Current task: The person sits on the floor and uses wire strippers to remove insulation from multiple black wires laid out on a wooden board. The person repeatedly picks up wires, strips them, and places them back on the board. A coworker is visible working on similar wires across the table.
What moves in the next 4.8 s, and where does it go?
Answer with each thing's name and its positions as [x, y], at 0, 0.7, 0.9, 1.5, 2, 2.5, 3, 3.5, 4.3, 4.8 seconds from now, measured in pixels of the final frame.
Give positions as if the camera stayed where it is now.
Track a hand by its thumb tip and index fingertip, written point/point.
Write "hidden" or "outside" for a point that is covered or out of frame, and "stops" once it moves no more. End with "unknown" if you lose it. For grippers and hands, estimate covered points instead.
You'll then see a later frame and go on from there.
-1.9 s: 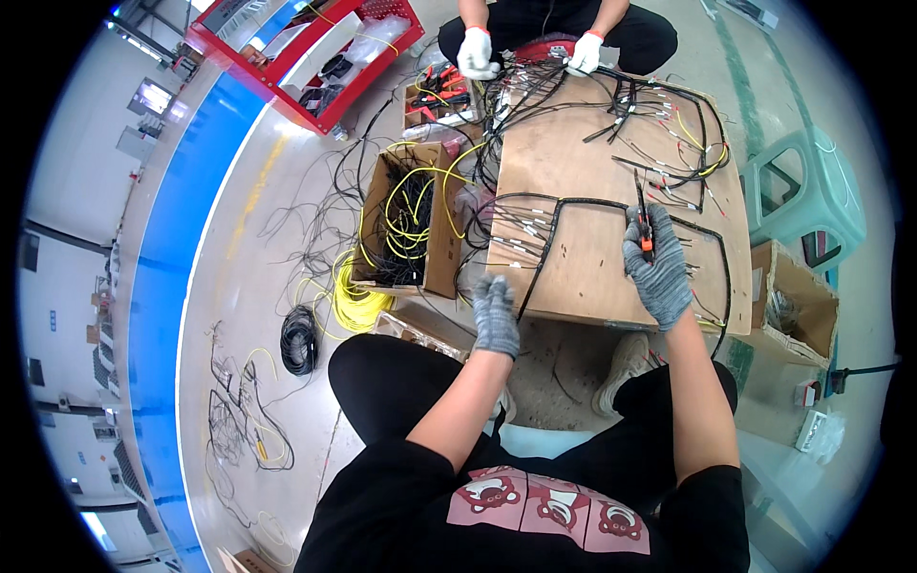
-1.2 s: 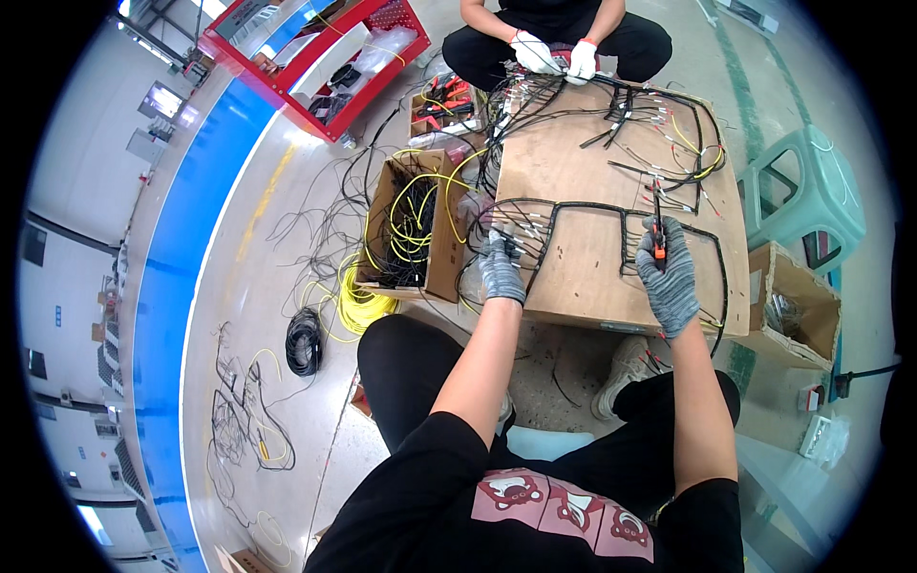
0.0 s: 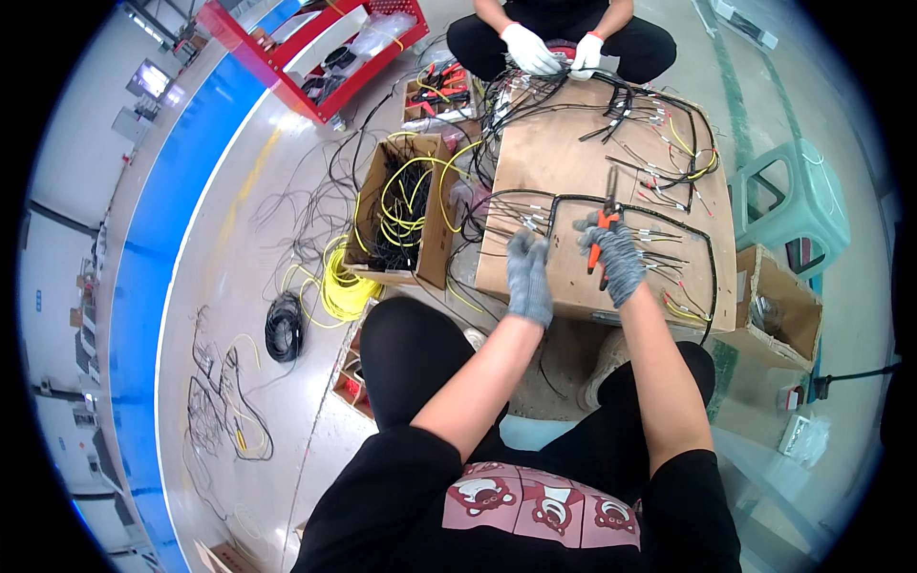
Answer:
orange-handled wire strippers: [606, 218] [675, 213] [673, 211] [674, 210] [664, 211] [647, 218] [609, 195] [600, 195] [613, 203] [617, 203]
left hand: [544, 242]/[529, 229] [514, 191]/[515, 196] [514, 196]/[515, 200] [510, 195]/[512, 196] [541, 202]/[540, 199] [532, 204]/[532, 195] [522, 215]/[525, 200] [530, 213]/[528, 196] [501, 219]/[502, 221] [497, 225]/[496, 222]
right hand: [593, 231]/[594, 219] [651, 227]/[655, 207] [648, 226]/[653, 205] [649, 226]/[656, 206] [642, 227]/[648, 209] [632, 236]/[637, 216] [597, 214]/[598, 195] [587, 213]/[591, 199] [599, 221]/[603, 203] [602, 219]/[606, 204]

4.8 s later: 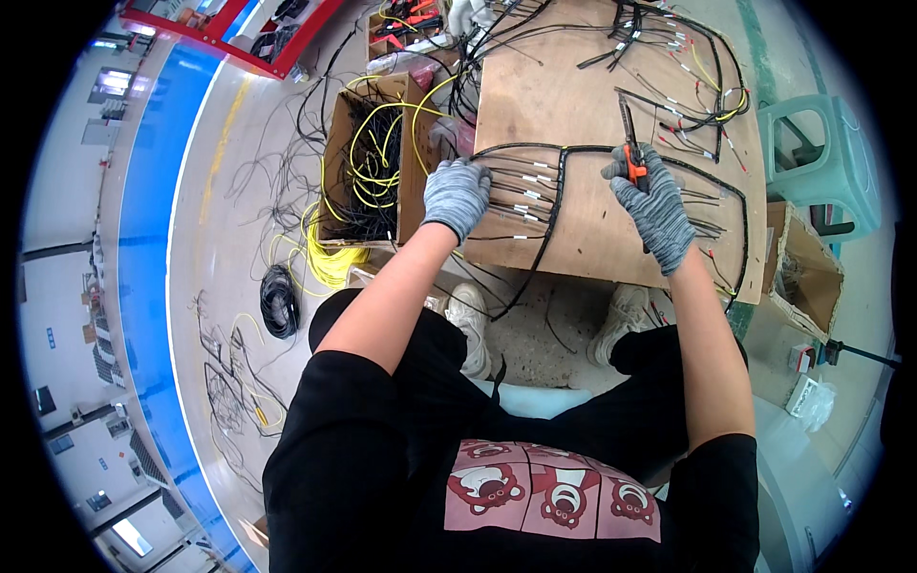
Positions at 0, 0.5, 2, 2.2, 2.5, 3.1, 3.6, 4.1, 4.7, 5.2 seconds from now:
orange-handled wire strippers: [635, 159] [641, 157] [668, 135] [666, 143] [620, 135] [634, 120] stops
black wire harness with labeled branches: [562, 166] [560, 166] [546, 139] [564, 138] [552, 152] [560, 151] stops
left hand: [483, 181]/[482, 175] [536, 200]/[527, 181] [533, 132]/[525, 122] [550, 133]/[545, 123] [571, 148]/[570, 143] [590, 156]/[590, 150] [598, 153]/[598, 148] stops
right hand: [616, 179]/[620, 158] [623, 179]/[627, 156] [651, 143]/[648, 121] [645, 146]/[643, 123] [605, 151]/[604, 127] [613, 136]/[616, 109] [620, 125]/[620, 104] [618, 134]/[619, 106] stops

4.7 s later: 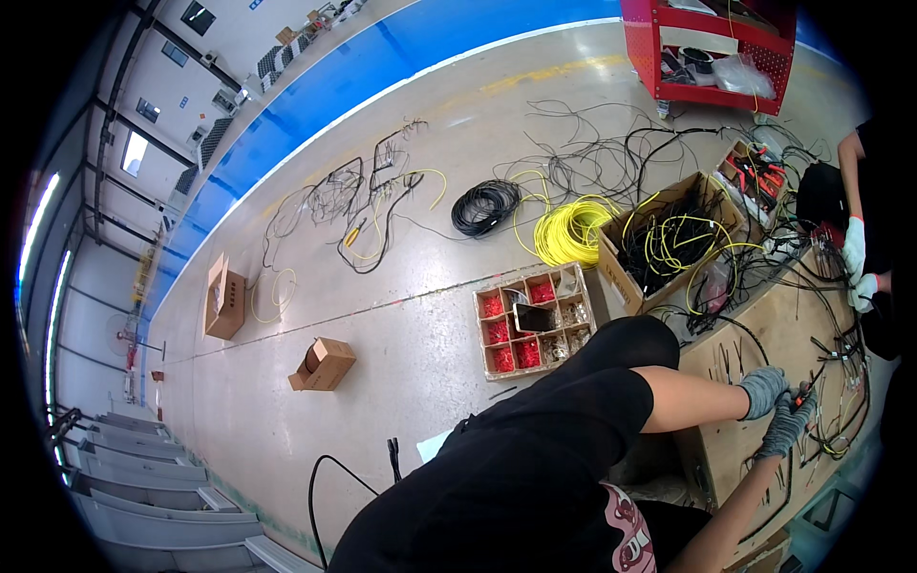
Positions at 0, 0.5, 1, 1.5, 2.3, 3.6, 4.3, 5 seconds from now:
orange-handled wire strippers: [798, 400] [799, 401] [801, 398] [803, 397] [802, 404] [770, 409] stops
right hand: [789, 395]/[806, 383] [789, 397]/[806, 383] [788, 397]/[806, 383] [788, 398]/[806, 385] [790, 400]/[802, 393] [762, 426]/[779, 420] stops

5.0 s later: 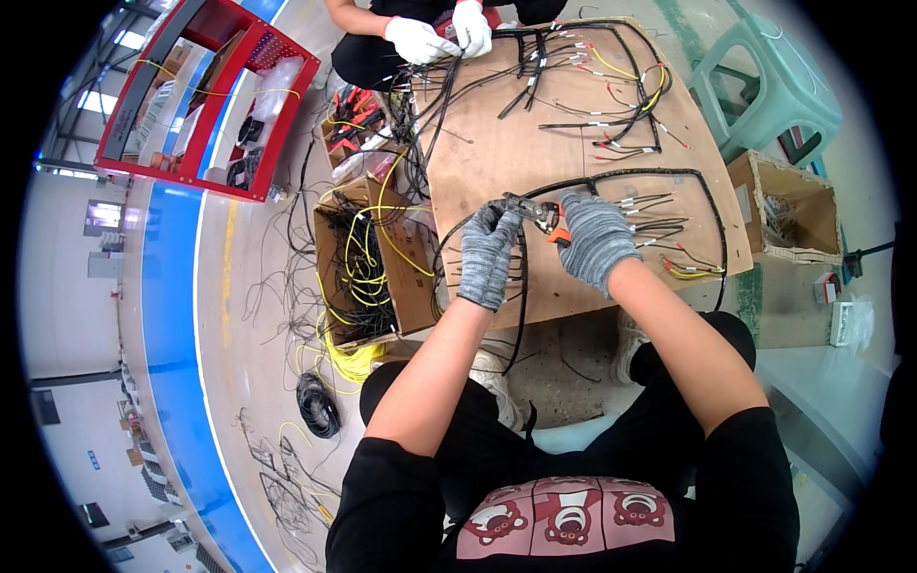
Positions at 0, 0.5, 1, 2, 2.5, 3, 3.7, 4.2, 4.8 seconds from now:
orange-handled wire strippers: [552, 221] [552, 221] [551, 221] [560, 220] [551, 181] [681, 113] [568, 185] [559, 180] [551, 199]
left hand: [515, 212]/[520, 211] [514, 211]/[517, 210] [516, 212]/[517, 208] [526, 196]/[528, 196] [531, 206]/[532, 204] [506, 204]/[509, 204] [490, 206]/[484, 205] [515, 209]/[516, 203] [518, 204]/[520, 201]
right hand: [569, 236]/[572, 213] [569, 238]/[574, 213] [566, 237]/[571, 212] [562, 226]/[560, 224] [546, 197]/[545, 171] [651, 129]/[653, 113] [561, 203]/[563, 186] [546, 203]/[552, 181] [564, 216]/[566, 191]

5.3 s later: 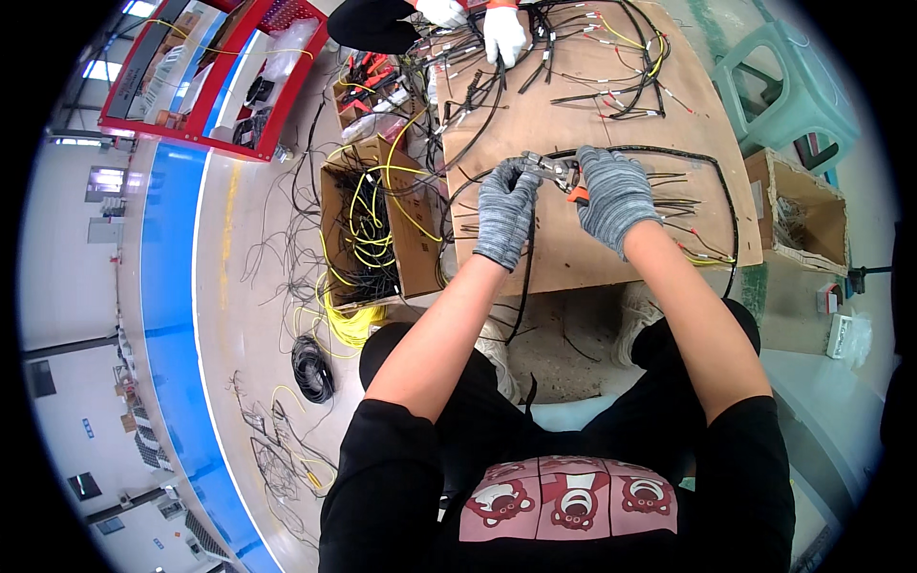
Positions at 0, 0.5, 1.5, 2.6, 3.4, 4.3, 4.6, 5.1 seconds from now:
orange-handled wire strippers: [569, 179] [570, 180] [594, 140] [712, 114] [576, 173] [576, 175] [576, 175] [609, 135]
right hand: [590, 195]/[589, 169] [589, 199]/[593, 176] [581, 154]/[584, 131] [679, 123]/[680, 112] [597, 192]/[599, 165] [597, 193]/[601, 170] [595, 195]/[600, 173] [613, 158]/[618, 136]

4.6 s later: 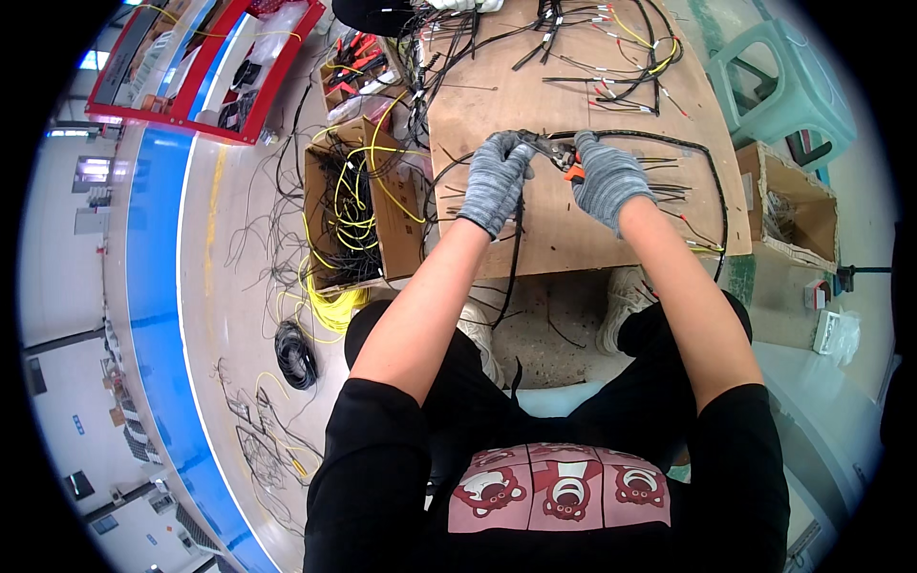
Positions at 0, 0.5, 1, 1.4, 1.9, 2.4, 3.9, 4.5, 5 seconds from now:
orange-handled wire strippers: [565, 156] [600, 117] [541, 146] [631, 145] [615, 162] [617, 161] [554, 161] [606, 120] [578, 176]
left hand: [529, 145]/[533, 143] [533, 142]/[533, 143] [537, 150]/[531, 142] [493, 141]/[493, 133] [494, 205]/[481, 195] [486, 214]/[472, 211] [547, 185]/[547, 184] [562, 176]/[555, 170] [540, 170]/[537, 164]
right hand: [584, 177]/[589, 155] [604, 141]/[609, 119] [560, 147]/[548, 119] [636, 149]/[632, 122] [621, 187]/[617, 147] [622, 182]/[622, 144] [548, 180]/[557, 146] [594, 143]/[593, 121] [587, 194]/[595, 172]

